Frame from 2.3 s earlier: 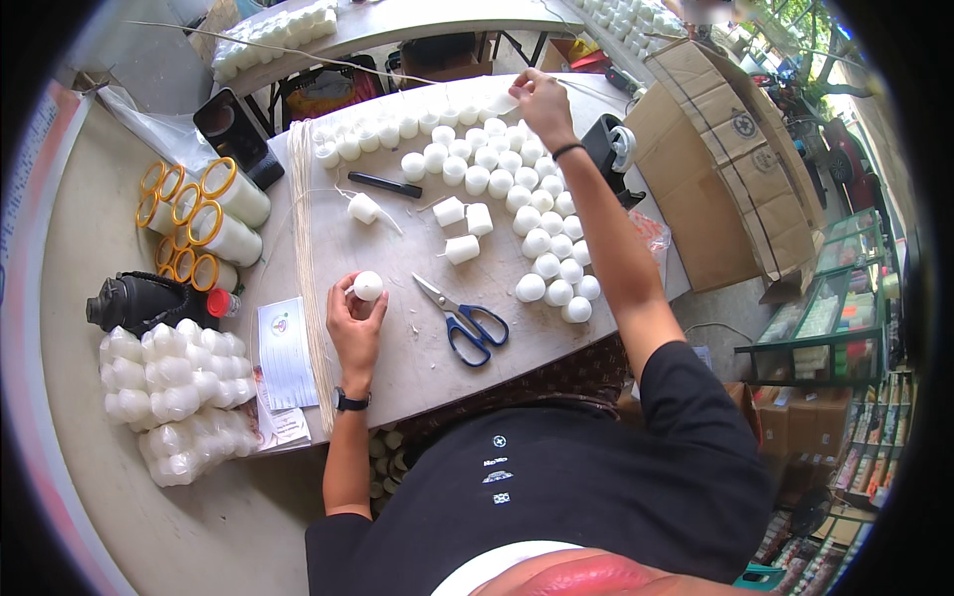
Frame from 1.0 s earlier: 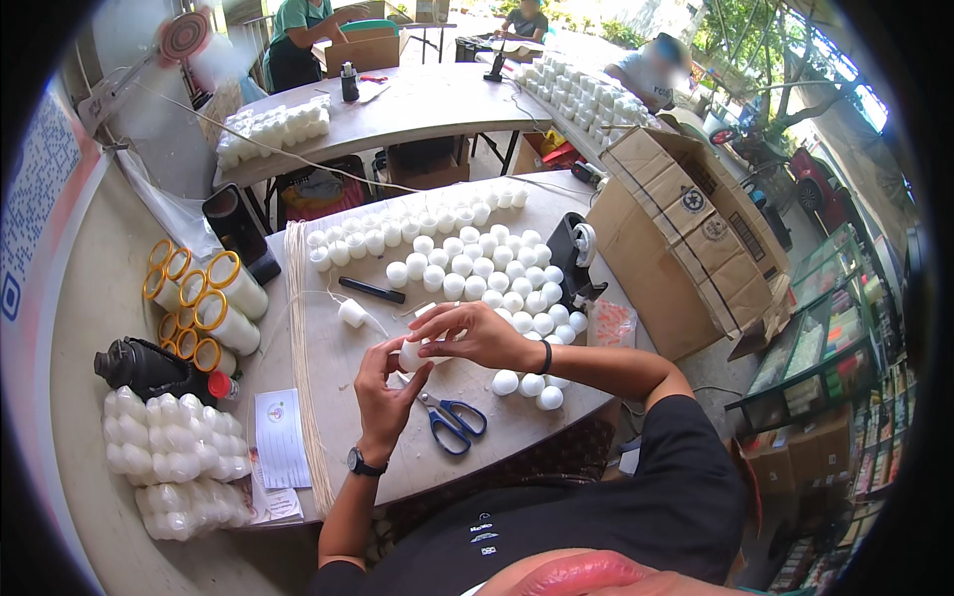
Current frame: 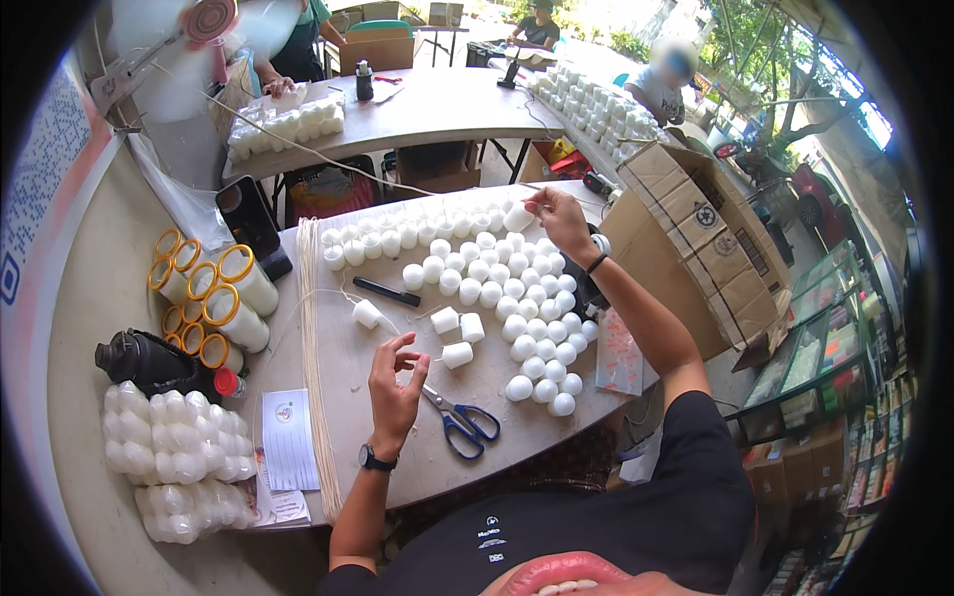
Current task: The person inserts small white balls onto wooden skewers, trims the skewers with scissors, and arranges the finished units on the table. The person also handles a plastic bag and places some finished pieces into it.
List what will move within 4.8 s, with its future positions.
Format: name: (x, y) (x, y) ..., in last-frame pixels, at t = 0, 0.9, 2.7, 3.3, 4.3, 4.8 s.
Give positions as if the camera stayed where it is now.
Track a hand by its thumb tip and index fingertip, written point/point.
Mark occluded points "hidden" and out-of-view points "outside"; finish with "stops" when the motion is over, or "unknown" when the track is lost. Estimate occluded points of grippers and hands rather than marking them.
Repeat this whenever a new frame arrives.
small white candle: (458, 355) (458, 355) (406, 383) (404, 383) (390, 448) (386, 441)
left hand: (425, 359)/(412, 337) (420, 357)/(412, 336) (387, 397)/(383, 392) (385, 400)/(382, 394) (382, 441)/(376, 443) (385, 449)/(376, 439)
right hand: (530, 207)/(528, 207) (528, 204)/(532, 204) (464, 425)/(453, 426) (445, 417)/(433, 423) (424, 445)/(412, 416) (392, 448)/(376, 432)

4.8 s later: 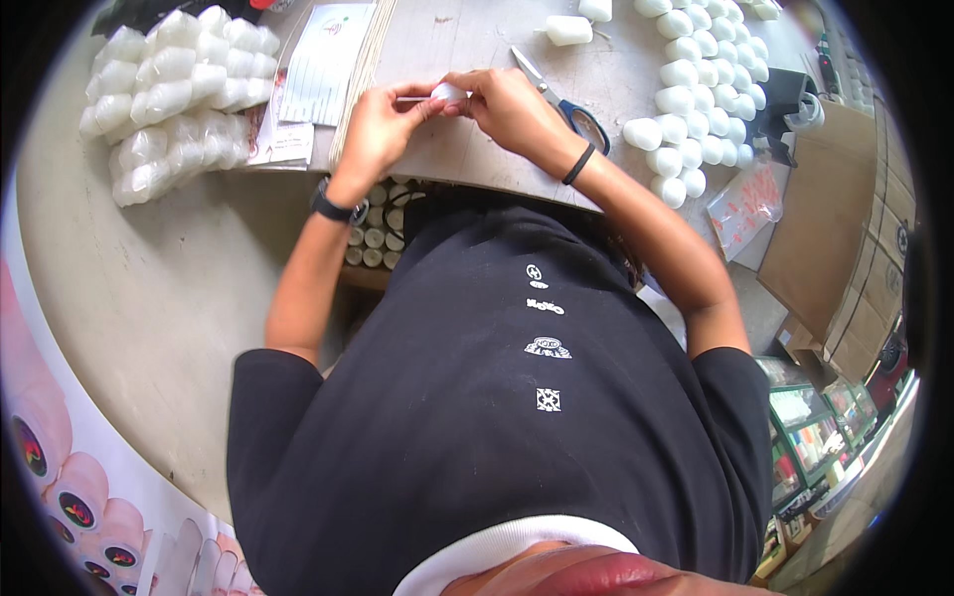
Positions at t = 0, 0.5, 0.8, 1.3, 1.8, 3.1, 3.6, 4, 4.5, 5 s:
blue-handled scissors: (562, 106) (562, 106) (562, 106) (562, 106) (562, 106) (696, 108) (657, 86) (648, 69) (642, 67) (614, 74)
small white candle: (449, 95) (446, 104) (450, 91) (754, 5) outside hidden hidden hidden hidden hidden
small white candle: (568, 30) (568, 30) (568, 30) (568, 30) (568, 30) (548, 28) stops
left hand: (442, 105)/(439, 91) (435, 112)/(432, 102) (431, 90)/(432, 87) (517, 31)/(502, 14) (532, 43)/(515, 7) (529, 49)/(538, 4) (554, 56)/(548, 10) (553, 54)/(543, 18) stops
right hand: (452, 107)/(442, 81) (454, 113)/(446, 100) (450, 100)/(445, 79) outside outside (680, 145)/(678, 95) (624, 89)/(626, 89) (615, 65)/(619, 83) (615, 63)/(618, 84) (591, 71)/(598, 84)

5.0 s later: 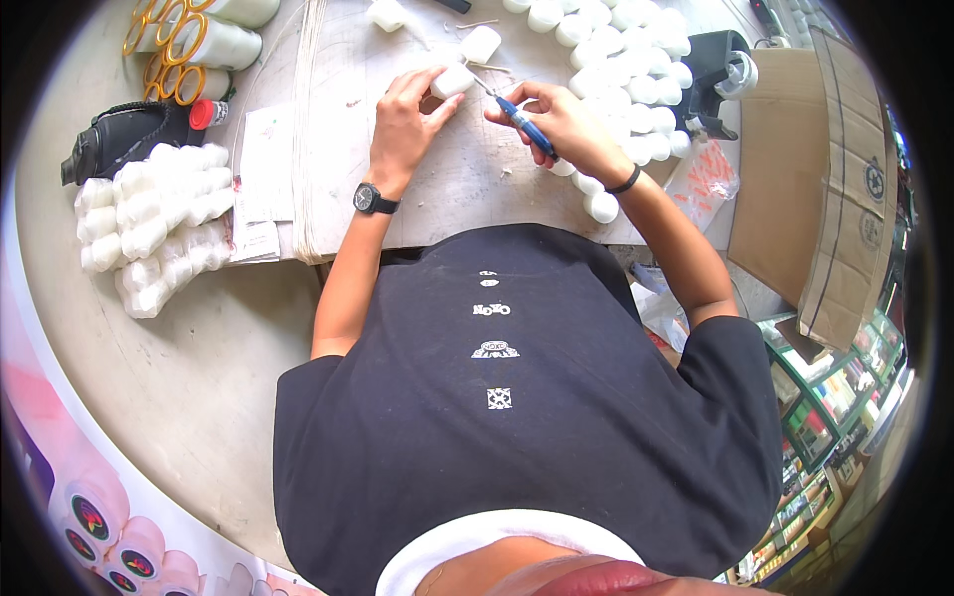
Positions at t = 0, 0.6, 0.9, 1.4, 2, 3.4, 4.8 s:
blue-handled scissors: (513, 113) (474, 141) (484, 151) stops
small white candle: (452, 82) (409, 97) (420, 112) (430, 100) (443, 84) (397, 118) outside
left hand: (458, 97)/(443, 67) (415, 125)/(393, 78) (420, 143)/(412, 79) (484, 161)/(517, 135) (381, 70)/(437, 47) (396, 133)/(379, 97) (318, 88)/(346, 87)
right hand: (491, 116)/(506, 122) (474, 157)/(483, 137) (469, 108)/(445, 101) (455, 151)/(444, 137) (472, 115)/(461, 73) (398, 126)/(383, 98) outside

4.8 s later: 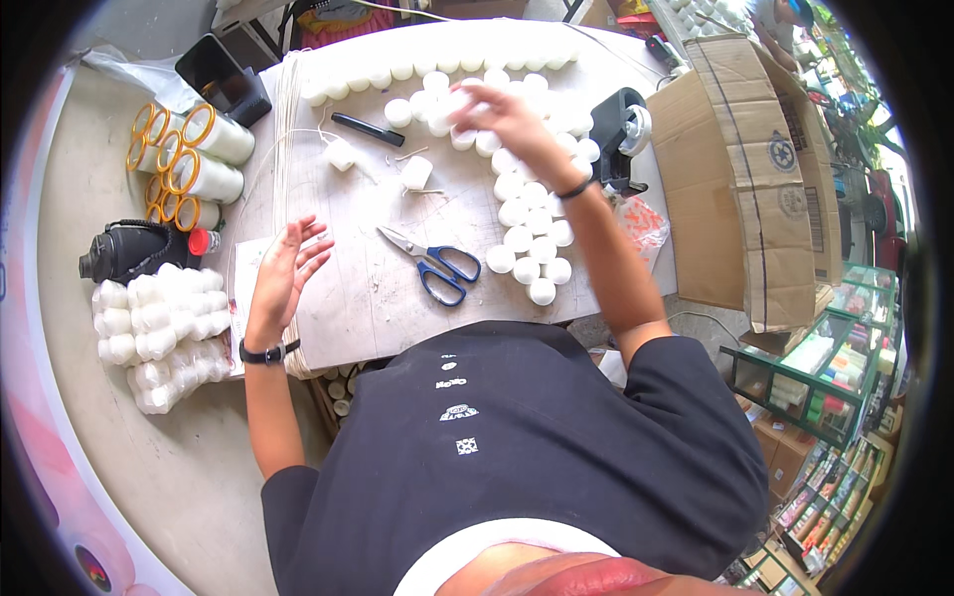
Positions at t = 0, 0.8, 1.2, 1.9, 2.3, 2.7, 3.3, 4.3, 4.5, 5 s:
small white candle: (416, 173) (416, 173) (415, 171) (404, 166) (332, 154) (292, 112) (310, 110) stops
small white candle: (340, 155) (340, 155) (340, 155) (340, 155) (340, 155) (340, 155) (340, 156) (335, 151) (320, 170) (300, 315)
left hand: (293, 227)/(315, 224) (393, 208)/(386, 180) (408, 192)/(400, 190) (396, 185)/(389, 185) (325, 150)/(320, 153) (294, 106)/(287, 109) (344, 141)/(321, 120) (353, 158)/(347, 125) (349, 173)/(335, 136) (347, 293)/(317, 243)
right hand: (454, 116)/(448, 97) (561, 30)/(555, 33) (416, 181)/(433, 163) (399, 178)/(418, 165) (428, 175)/(437, 160) (472, 222)/(471, 204) (477, 244)/(475, 224) (444, 269)/(436, 247) (459, 270)/(447, 227) (473, 282)/(413, 244)

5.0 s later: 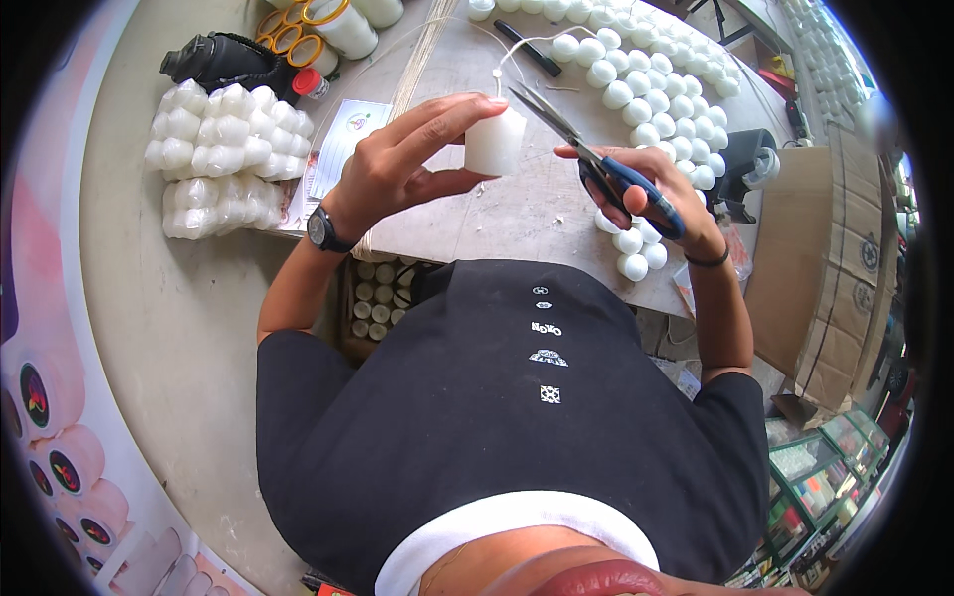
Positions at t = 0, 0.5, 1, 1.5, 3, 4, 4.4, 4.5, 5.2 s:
blue-handled scissors: (599, 164) (599, 189) (577, 197) (511, 206) (529, 210) (525, 207) (514, 203) stops
small white candle: (493, 142) (506, 184) (508, 174) (486, 138) (536, 137) (526, 148) (552, 180) (556, 180) (528, 8)
left hand: (489, 169)/(503, 99) (498, 226)/(512, 129) (486, 213)/(496, 141) (490, 170)/(477, 105) (533, 161)/(527, 112) (526, 171)/(523, 127) (537, 206)/(524, 135) (538, 206)/(525, 137) (465, 196)/(438, 160)
right hand: (650, 205)/(566, 157) (621, 228)/(550, 178) (579, 221)/(534, 184) (509, 227)/(513, 183) (523, 224)/(531, 219) (531, 207)/(537, 193) (531, 195)/(560, 150) (531, 191)/(552, 151) (528, 17)/outside

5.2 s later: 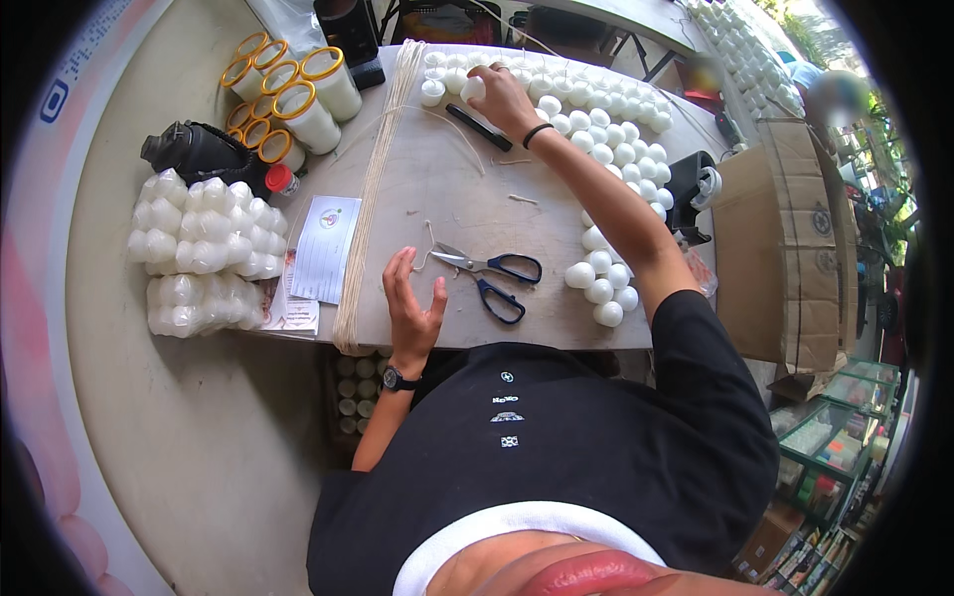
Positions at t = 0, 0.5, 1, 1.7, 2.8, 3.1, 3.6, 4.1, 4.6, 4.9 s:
small white candle: (473, 89) (448, 92) (447, 95) (447, 95) (447, 95) (447, 95) (447, 95) (447, 95) hidden hidden
small white candle: hidden hidden hidden hidden hidden hidden (603, 188) (607, 197) (512, 102) (460, 92)
small white candle: hidden hidden hidden hidden hidden hidden (628, 205) (650, 213) (647, 220) (639, 230)
left hand: (441, 281)/(411, 250) (438, 280)/(414, 251) (425, 271)/(411, 249) (453, 298)/(444, 269) (513, 250)/(503, 205) (600, 199)/(603, 179) (610, 202)/(606, 195) (610, 195)/(608, 175) (512, 90)/(500, 86) (466, 83)/(458, 75)
right hand: (473, 98)/(469, 75) (449, 101)/(460, 86) (501, 287)/(501, 265) (493, 309)/(505, 263) (556, 308)/(568, 290) (640, 221)/(651, 212) (630, 204)/(635, 203) (668, 201)/(668, 203) (671, 210)/(665, 209) (660, 221)/(656, 221)

